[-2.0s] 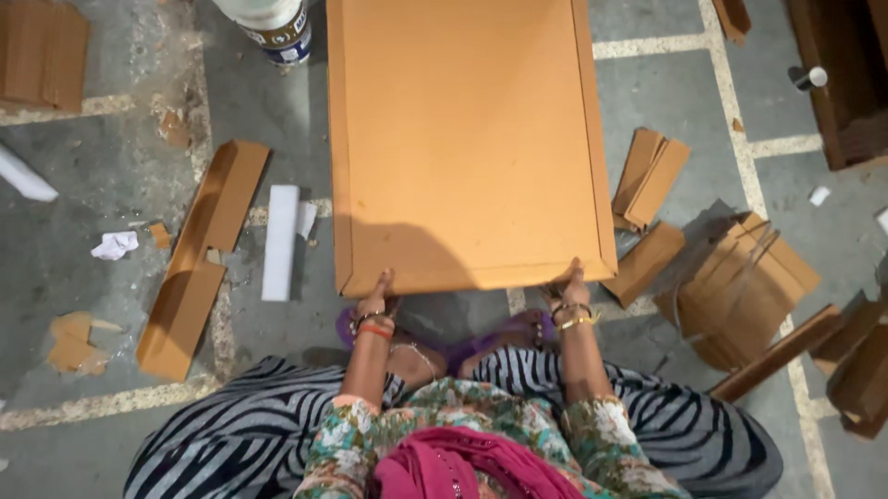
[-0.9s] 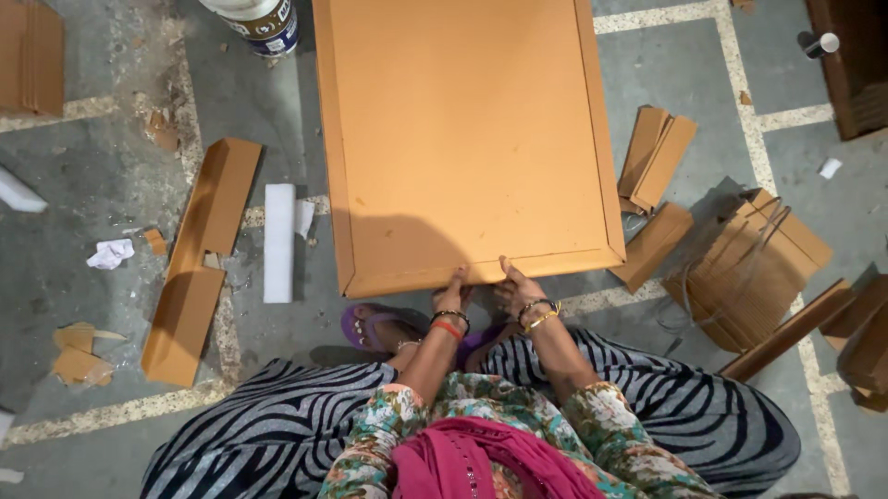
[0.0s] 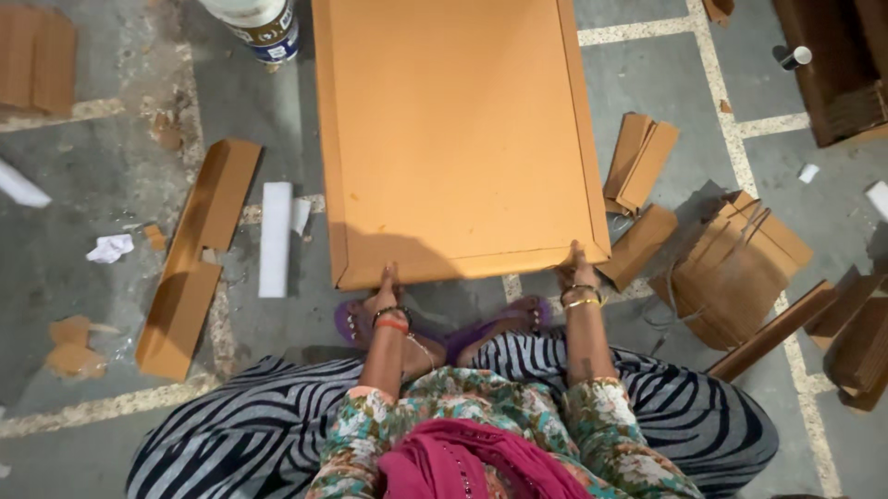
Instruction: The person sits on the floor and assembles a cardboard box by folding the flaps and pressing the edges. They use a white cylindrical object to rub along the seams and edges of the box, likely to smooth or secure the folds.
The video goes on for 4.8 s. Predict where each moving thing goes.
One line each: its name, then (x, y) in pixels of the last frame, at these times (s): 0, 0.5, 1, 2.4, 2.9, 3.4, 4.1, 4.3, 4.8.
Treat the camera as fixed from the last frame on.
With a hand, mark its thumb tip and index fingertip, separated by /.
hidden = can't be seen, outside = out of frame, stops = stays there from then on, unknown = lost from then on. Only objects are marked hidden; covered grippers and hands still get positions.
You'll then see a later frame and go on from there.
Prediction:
left hand: (390, 264)/(391, 272) (396, 263)/(396, 270) (442, 252)/(444, 255) (364, 262)/(351, 295) (360, 268)/(364, 275) (439, 247)/(443, 255) (441, 255)/(441, 255) (418, 246)/(416, 249) (353, 272)/(342, 275)
right hand: (582, 238)/(575, 240) (580, 238)/(573, 239) (494, 240)/(484, 248) (557, 233)/(546, 234) (552, 238)/(546, 237) (496, 245)/(485, 245) (487, 245)/(479, 242) (493, 239)/(485, 237) (574, 241)/(572, 244)

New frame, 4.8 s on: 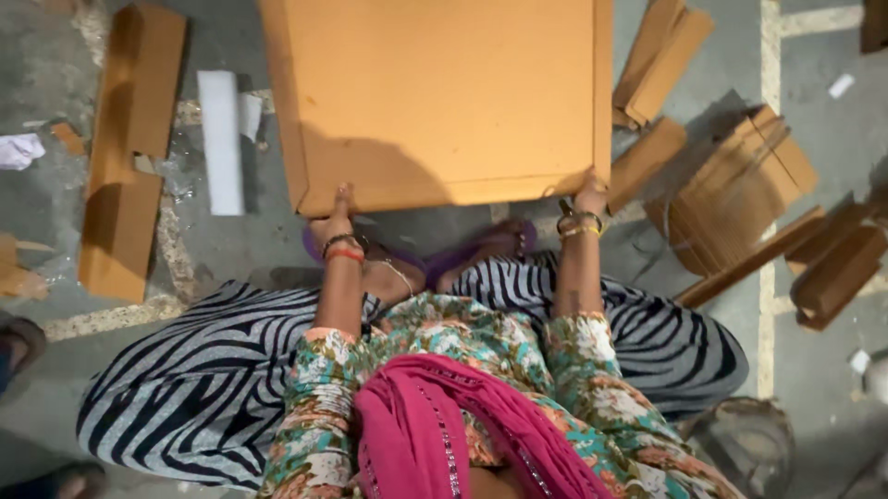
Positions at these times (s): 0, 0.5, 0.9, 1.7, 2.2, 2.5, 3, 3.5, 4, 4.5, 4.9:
left hand: (346, 188)/(333, 190) (355, 186)/(343, 196) (427, 169)/(416, 170) (432, 173)/(429, 179) (358, 161)/(350, 172) (354, 187)/(355, 188) (363, 170)/(361, 175) (403, 174)/(411, 172) (401, 177)/(404, 178) (357, 182)/(356, 191) (352, 185)/(346, 192)
right hand: (594, 168)/(590, 171) (597, 160)/(587, 164) (535, 159)/(521, 169) (488, 167)/(480, 172) (577, 144)/(559, 156) (578, 160)/(561, 166) (559, 153)/(541, 156) (483, 170)/(468, 182) (478, 164)/(463, 178) (541, 162)/(520, 173) (578, 168)/(564, 160)

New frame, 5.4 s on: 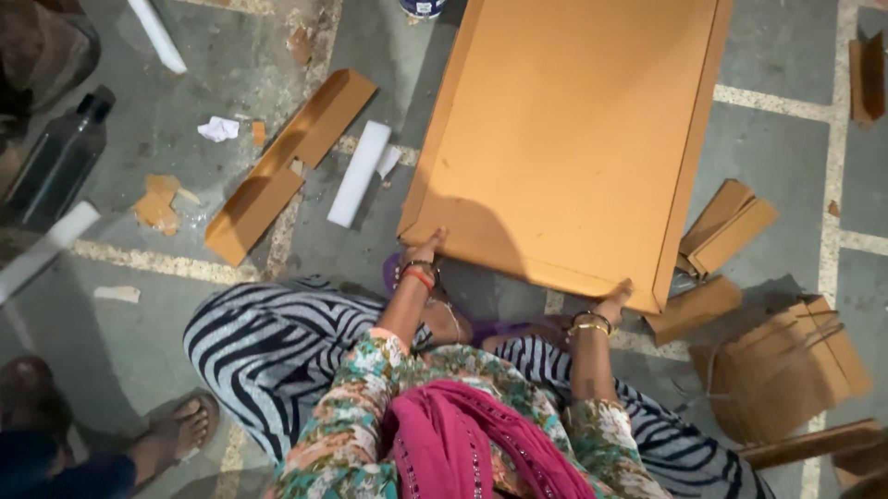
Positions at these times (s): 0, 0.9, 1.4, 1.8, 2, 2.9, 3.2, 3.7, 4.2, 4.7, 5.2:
left hand: (444, 229)/(437, 233) (486, 242)/(485, 249) (483, 245)/(481, 249) (425, 232)/(407, 243) (427, 229)/(411, 240) (480, 239)/(467, 248) (481, 245)/(486, 259) (487, 244)/(489, 249) (435, 223)/(427, 235) (428, 234)/(427, 237) (471, 222)/(462, 228)
right hand: (630, 276)/(603, 288) (535, 257)/(529, 260) (533, 258)/(524, 266) (617, 273)/(607, 275) (624, 280)/(611, 284) (562, 265)/(545, 271) (544, 267)/(537, 261) (546, 263)/(536, 262) (620, 274)/(611, 283) (619, 283)/(608, 284) (574, 249)/(561, 242)

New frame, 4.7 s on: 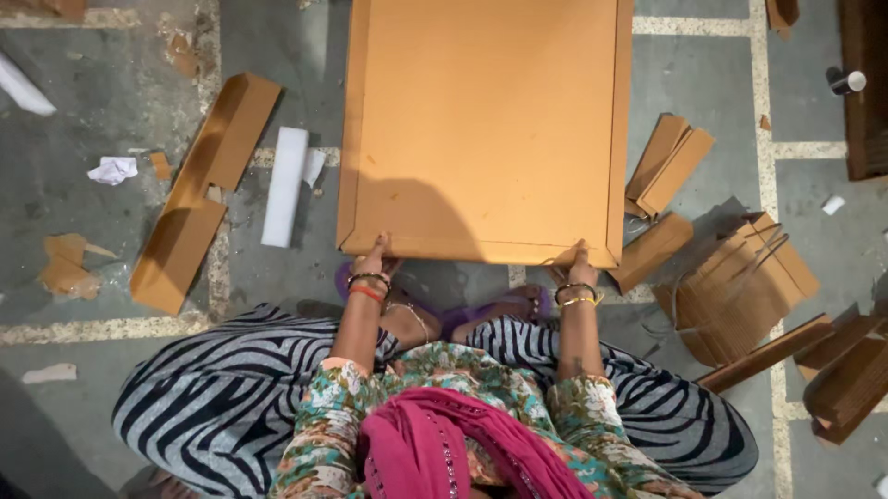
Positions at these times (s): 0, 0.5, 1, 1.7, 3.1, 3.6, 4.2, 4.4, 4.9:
left hand: (384, 235)/(385, 237) (425, 212)/(419, 219) (447, 233)/(450, 232) (381, 221)/(371, 241) (449, 231)/(447, 236) (457, 237)/(456, 243) (377, 225)/(369, 248) (366, 229)/(366, 249) (367, 245)/(362, 252)
right hand: (585, 242)/(575, 245) (535, 217)/(521, 212) (513, 234)/(502, 230) (567, 218)/(554, 233) (500, 227)/(490, 233) (501, 237)/(496, 234) (565, 225)/(551, 223) (585, 237)/(574, 238) (582, 241)/(576, 238)

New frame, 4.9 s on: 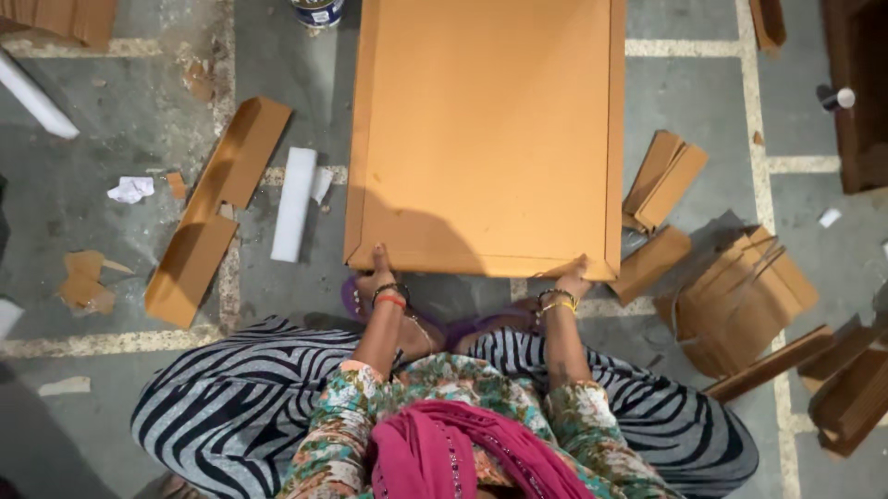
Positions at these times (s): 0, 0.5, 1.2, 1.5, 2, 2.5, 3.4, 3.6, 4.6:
white foam strip: (293, 205) (293, 205) (293, 205) (293, 205) (293, 205) (293, 205) (293, 205) (293, 205) (264, 185)
left hand: (381, 246)/(377, 254) (449, 235)/(454, 247) (453, 247)/(454, 250) (449, 232)/(452, 246) (362, 251)/(351, 261) (378, 246)/(375, 257) (469, 229)/(464, 231) (464, 230)/(446, 219) (150, 196)/(144, 199)
right hand: (593, 247)/(586, 244) (501, 240)/(489, 246) (500, 249)/(482, 258) (500, 241)/(487, 250) (567, 246)/(565, 250) (558, 239)/(555, 248) (492, 230)/(482, 244) (452, 253)/(435, 251) (297, 195)/(290, 189)

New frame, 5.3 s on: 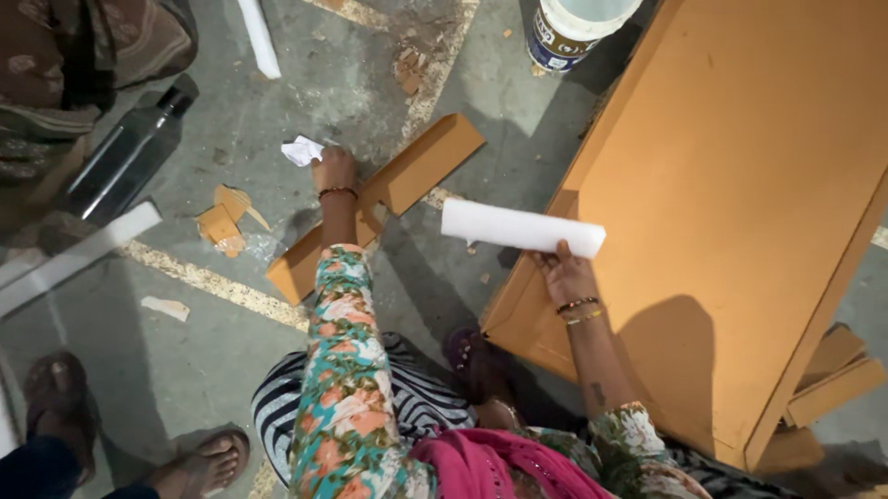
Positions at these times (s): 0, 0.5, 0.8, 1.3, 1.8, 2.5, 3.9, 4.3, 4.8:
white foam strip: (523, 229) (557, 236) (602, 291) (610, 337) (609, 371) (626, 392) (668, 385) (668, 387) (605, 355)
small brown cardboard scrap: (378, 204) (398, 214) (436, 234) (480, 253) hidden hidden hidden hidden (452, 244)
left hand: (344, 156)/(340, 152) (408, 206)/(404, 208) (455, 232)/(441, 234) (498, 265)/(473, 241) (515, 279)/(507, 247) (526, 323)/(527, 290) (514, 299)/(515, 274) (514, 310)/(513, 277) (455, 260)/(454, 242)
right hand: (561, 243)/(554, 233) (605, 233)/(583, 226) (629, 274)/(622, 254) (558, 313)/(575, 275) (533, 331)/(555, 301) (545, 330)/(540, 308) (576, 335)/(586, 310) (574, 325)/(582, 309) (550, 313)/(545, 284)

